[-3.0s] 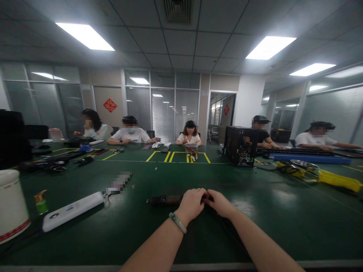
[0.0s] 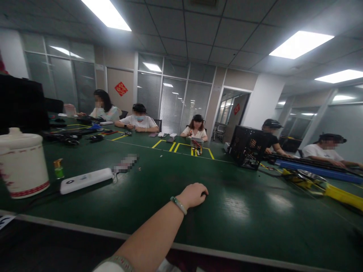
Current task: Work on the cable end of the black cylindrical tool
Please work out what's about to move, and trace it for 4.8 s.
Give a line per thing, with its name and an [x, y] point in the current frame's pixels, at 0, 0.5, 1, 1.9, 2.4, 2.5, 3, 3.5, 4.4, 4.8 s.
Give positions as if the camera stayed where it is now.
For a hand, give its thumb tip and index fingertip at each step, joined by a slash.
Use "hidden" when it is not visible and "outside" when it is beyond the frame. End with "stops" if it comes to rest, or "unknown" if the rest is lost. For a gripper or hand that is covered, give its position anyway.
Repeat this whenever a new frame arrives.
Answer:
black cylindrical corded tool: hidden hidden [223, 211] [185, 181] [186, 185] [185, 184] [183, 184] [185, 184] [180, 184] [179, 184]
left hand: [206, 196]/[209, 195] [206, 184]/[207, 171] [176, 157]/[170, 148] [198, 183]/[195, 179] [200, 193]/[197, 184] [200, 192]/[197, 184] [194, 190]/[194, 182] [206, 192]/[207, 183] [200, 191]/[203, 188] [200, 191]/[203, 188]

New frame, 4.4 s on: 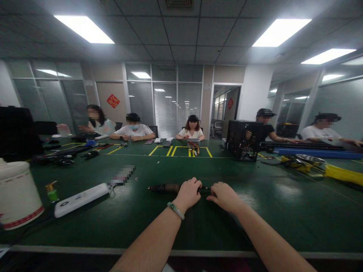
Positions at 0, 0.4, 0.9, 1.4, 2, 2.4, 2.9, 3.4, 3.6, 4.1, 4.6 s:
right hand: [208, 199]/[213, 196] [215, 204]/[215, 202] [205, 194]/[206, 193] [206, 191]/[207, 192] [208, 194]/[208, 194] [207, 195]/[208, 195] [205, 195]/[206, 194] [205, 193]/[206, 194] stops

